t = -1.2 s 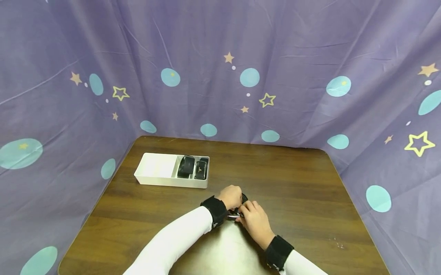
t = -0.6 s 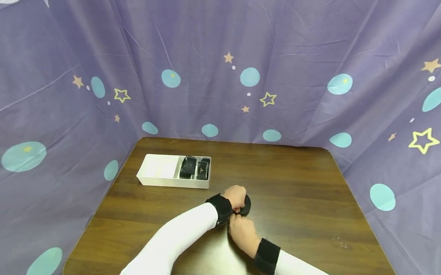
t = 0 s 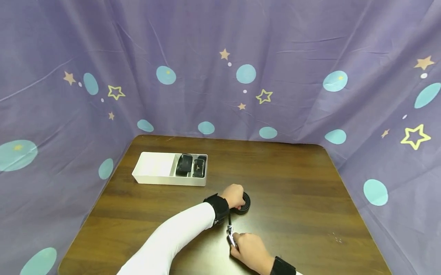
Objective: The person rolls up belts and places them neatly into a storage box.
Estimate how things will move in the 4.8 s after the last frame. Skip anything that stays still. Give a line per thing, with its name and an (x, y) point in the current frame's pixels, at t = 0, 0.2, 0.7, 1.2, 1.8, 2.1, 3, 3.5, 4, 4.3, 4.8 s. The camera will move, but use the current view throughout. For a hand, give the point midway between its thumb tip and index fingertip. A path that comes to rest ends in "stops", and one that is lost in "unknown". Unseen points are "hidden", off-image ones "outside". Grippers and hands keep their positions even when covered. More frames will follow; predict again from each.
black belt with silver buckle: (242, 205) (243, 205) (245, 208) (244, 210) (244, 208) (245, 208) (242, 209) (243, 209) (244, 218) stops
left hand: (245, 205) (246, 206) (245, 205) (248, 211) (246, 209) (245, 208) (243, 206) (244, 207) (246, 215) (245, 217) (243, 220)
right hand: (240, 248) (246, 256) (269, 217) (259, 222) (241, 224) (239, 225) (247, 244) (266, 236) (257, 217) (252, 223) (247, 225)

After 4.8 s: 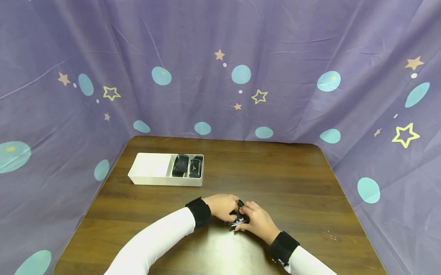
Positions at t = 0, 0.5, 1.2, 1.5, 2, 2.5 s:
black belt with silver buckle: (240, 215) (239, 214) (235, 216) (215, 205) (159, 156) hidden
left hand: (239, 219) (241, 223) (236, 227) (220, 209) (167, 159) unknown
right hand: (243, 224) (242, 223) (262, 191) (260, 196) (258, 201) unknown

